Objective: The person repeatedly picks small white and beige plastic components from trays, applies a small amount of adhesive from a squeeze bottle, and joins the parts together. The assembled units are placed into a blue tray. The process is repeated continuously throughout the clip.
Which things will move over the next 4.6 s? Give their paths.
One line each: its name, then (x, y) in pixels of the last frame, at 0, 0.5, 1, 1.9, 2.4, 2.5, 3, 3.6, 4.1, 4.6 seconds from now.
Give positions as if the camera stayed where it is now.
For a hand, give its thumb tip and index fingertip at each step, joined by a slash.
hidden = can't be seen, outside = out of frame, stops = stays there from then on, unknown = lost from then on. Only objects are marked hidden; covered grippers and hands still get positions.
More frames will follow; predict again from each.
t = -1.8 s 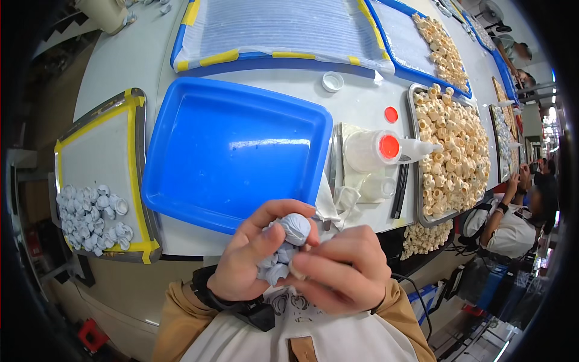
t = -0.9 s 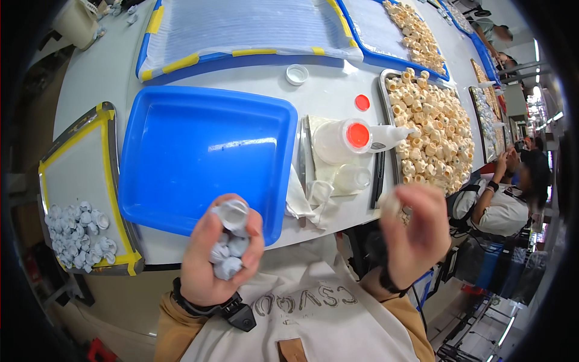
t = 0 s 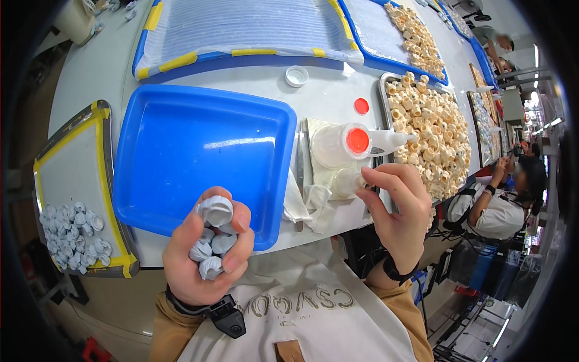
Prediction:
bunch of pale blue plastic hair pieces: (214, 237) (223, 245) (246, 246) (246, 251) (242, 256) (241, 253) (167, 272) (173, 272) (185, 277) (190, 276)
beige doll head: (363, 182) (363, 187) (381, 211) (297, 252) (292, 260) (286, 253) (261, 242) (255, 232) (240, 223) (240, 223)
white squeeze glue bottle: (387, 142) (387, 142) (387, 142) (387, 142) (387, 142) (387, 142) (387, 142) (387, 142) (387, 142) (415, 162)
blue plastic tray: (205, 165) (205, 165) (205, 165) (205, 165) (205, 165) (205, 165) (205, 165) (204, 163) (213, 174) (216, 171)
left hand: (180, 207)/(224, 194) (197, 231)/(234, 198) (256, 257)/(271, 220) (277, 268)/(276, 228) (278, 270)/(277, 239) (272, 262)/(273, 239) (151, 250)/(169, 246) (190, 265)/(184, 226) (200, 268)/(202, 240) (206, 269)/(207, 237)
right hand: (365, 191)/(371, 175) (367, 197)/(378, 186) (365, 224)/(390, 198) (295, 271)/(308, 242) (283, 288)/(294, 244) (269, 278)/(282, 235) (249, 262)/(265, 227) (253, 247)/(258, 218) (404, 169)/(430, 139) (406, 163)/(420, 149)

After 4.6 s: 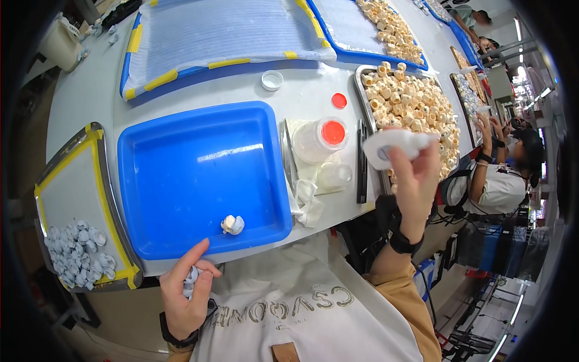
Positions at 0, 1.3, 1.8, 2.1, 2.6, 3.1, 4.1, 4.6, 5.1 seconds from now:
bunch of pale blue plastic hair pieces: (191, 281) (155, 275) (156, 280) (158, 281) (165, 276) (165, 274) (176, 277) stops
white squeeze glue bottle: (394, 147) (389, 198) (391, 197) (390, 198) (390, 198) (385, 191) (382, 199) stops
left hand: (205, 273)/(204, 242) (130, 256)/(149, 246) (153, 281)/(153, 264) (156, 289)/(155, 267) (141, 257)/(161, 252) (141, 249)/(163, 253) (153, 262)/(177, 258) stops
right hand: (388, 150)/(401, 135) (388, 206)/(392, 174) (390, 205)/(395, 176) (389, 206)/(393, 178) (388, 204)/(393, 177) (386, 202)/(385, 169) (382, 209)/(382, 183) stops

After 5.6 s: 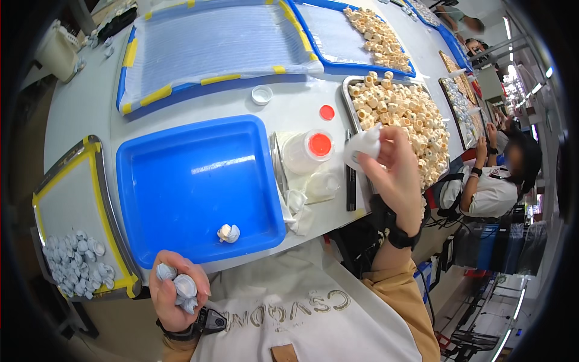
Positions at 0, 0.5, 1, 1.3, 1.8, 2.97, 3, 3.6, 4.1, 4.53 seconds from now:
bunch of pale blue plastic hair pieces: (181, 288) (189, 285) (198, 279) (224, 274) (227, 260) (238, 277) (238, 276) (239, 280) (239, 276) (242, 270)
beige doll head: hidden hidden hidden hidden hidden (355, 191) (354, 189) (342, 185) (343, 186) (347, 187)
white squeeze glue bottle: (364, 147) (353, 141) stops
left hand: (162, 280)/(181, 265) (164, 272)/(185, 264) (174, 253)/(196, 247) (206, 251)/(232, 243) (209, 231)/(232, 210) (222, 266)/(260, 259) (222, 267)/(260, 258) (237, 280)/(269, 263) (247, 284)/(268, 257) (264, 288)/(262, 253)
right hand: (362, 155)/(374, 139) (344, 151)/(364, 140) outside outside (457, 342)/(445, 340) (359, 202)/(362, 181) (358, 200)/(360, 179) (346, 193)/(343, 175) (349, 196)/(348, 179) (352, 195)/(353, 179)

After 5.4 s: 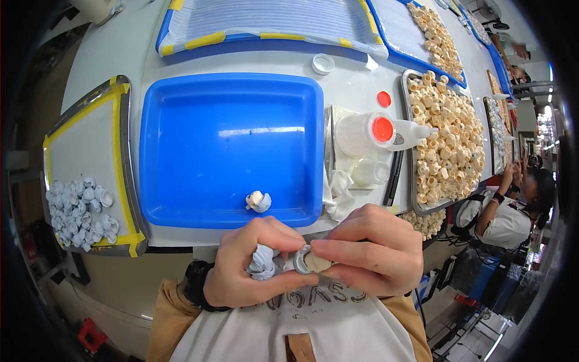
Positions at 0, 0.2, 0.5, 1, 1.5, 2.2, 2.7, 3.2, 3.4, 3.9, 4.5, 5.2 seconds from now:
bunch of pale blue plastic hair pieces: (265, 262) (269, 270) (260, 252) (240, 259) (237, 266) (248, 253) (204, 226) (246, 258) (256, 255) (256, 251) (273, 254) (254, 258)
beige doll head: (317, 261) (321, 267) (307, 255) (318, 236) (296, 191) stops
beige doll head: hidden hidden hidden hidden hidden (431, 225) (359, 242) (396, 180) (389, 177) (388, 181) (333, 257) (299, 255)
left hand: (312, 283)/(296, 246) (311, 284)/(302, 252) (304, 273)/(289, 241) (242, 252)/(263, 247) (232, 258)/(245, 238) (235, 218)/(284, 210) (178, 190)/(221, 159) (259, 274)/(272, 236) (276, 277)/(287, 235) (263, 267)/(282, 222) (302, 271)/(299, 232) (281, 264)/(285, 249)
right hand: (326, 273)/(320, 245) (328, 277)/(320, 251) (312, 291)/(306, 236) (297, 246)/(313, 214) (443, 207)/(456, 189) (431, 230)/(439, 211) (365, 256)/(367, 238) (396, 190)/(401, 168) (391, 187)/(396, 166) (391, 190)/(401, 174) (330, 268)/(346, 245) (290, 260)/(304, 233)

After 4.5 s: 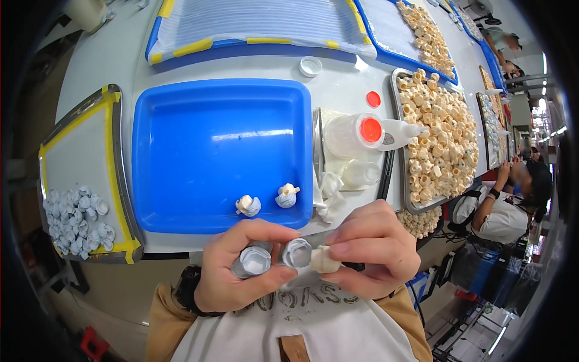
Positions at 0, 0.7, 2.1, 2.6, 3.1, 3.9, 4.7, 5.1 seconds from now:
bunch of pale blue plastic hair pieces: (264, 258) (246, 263) (257, 288) (259, 278) (261, 268) (261, 263) (271, 251) (263, 250)
beige doll head: (324, 259) (292, 258) (283, 205) stops
beige doll head: hidden hidden hidden (319, 271) (386, 178) (379, 180) (309, 256) (298, 257)
left hand: (293, 274)/(289, 235) (272, 267)/(277, 252) (285, 302)/(296, 281) (283, 284)/(300, 269) (262, 267)/(283, 251) (265, 262)/(280, 238) (287, 250)/(296, 229) (282, 247)/(290, 236)
right hand: (321, 270)/(334, 247) (281, 263)/(293, 237) (303, 300)/(306, 292) (317, 280)/(313, 264) (386, 191)/(389, 169) (381, 193)/(383, 176) (317, 264)/(316, 247) (304, 267)/(301, 242)

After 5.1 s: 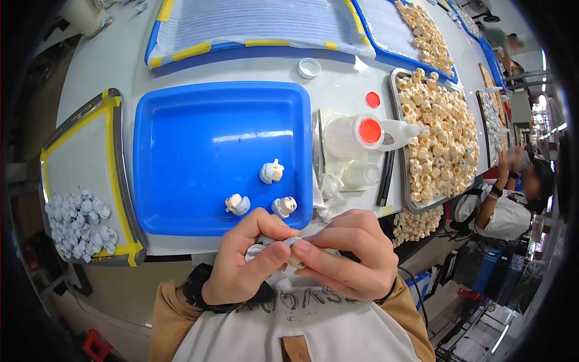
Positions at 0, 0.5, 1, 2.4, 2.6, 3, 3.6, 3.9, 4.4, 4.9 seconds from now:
bunch of pale blue plastic hair pieces: (264, 252) (262, 254) (176, 259) (248, 247) (250, 244) (259, 242) (263, 245) (267, 239) (211, 211) (247, 241)
beige doll head: (298, 259) (301, 258) (302, 224) (282, 209) stops
beige doll head: hidden hidden hidden (304, 267) (285, 254) (299, 242) (298, 242) (312, 245) (382, 180) (379, 181)
left hand: (283, 249)/(291, 238) (285, 248)/(288, 252) (153, 230)/(173, 234) (238, 216)/(263, 220) (248, 223)/(265, 219) (270, 241)/(284, 221) (275, 249)/(288, 224) (256, 234)/(281, 217) (179, 184)/(218, 183) (229, 240)/(266, 222)
right hand: (305, 268)/(301, 244) (287, 267)/(297, 233) (301, 239)/(299, 207) (303, 270)/(299, 244) (291, 257)/(284, 225) (294, 253)/(300, 223) (295, 255)/(299, 232) (320, 249)/(322, 229) (383, 189)/(389, 167) (380, 191)/(389, 173)

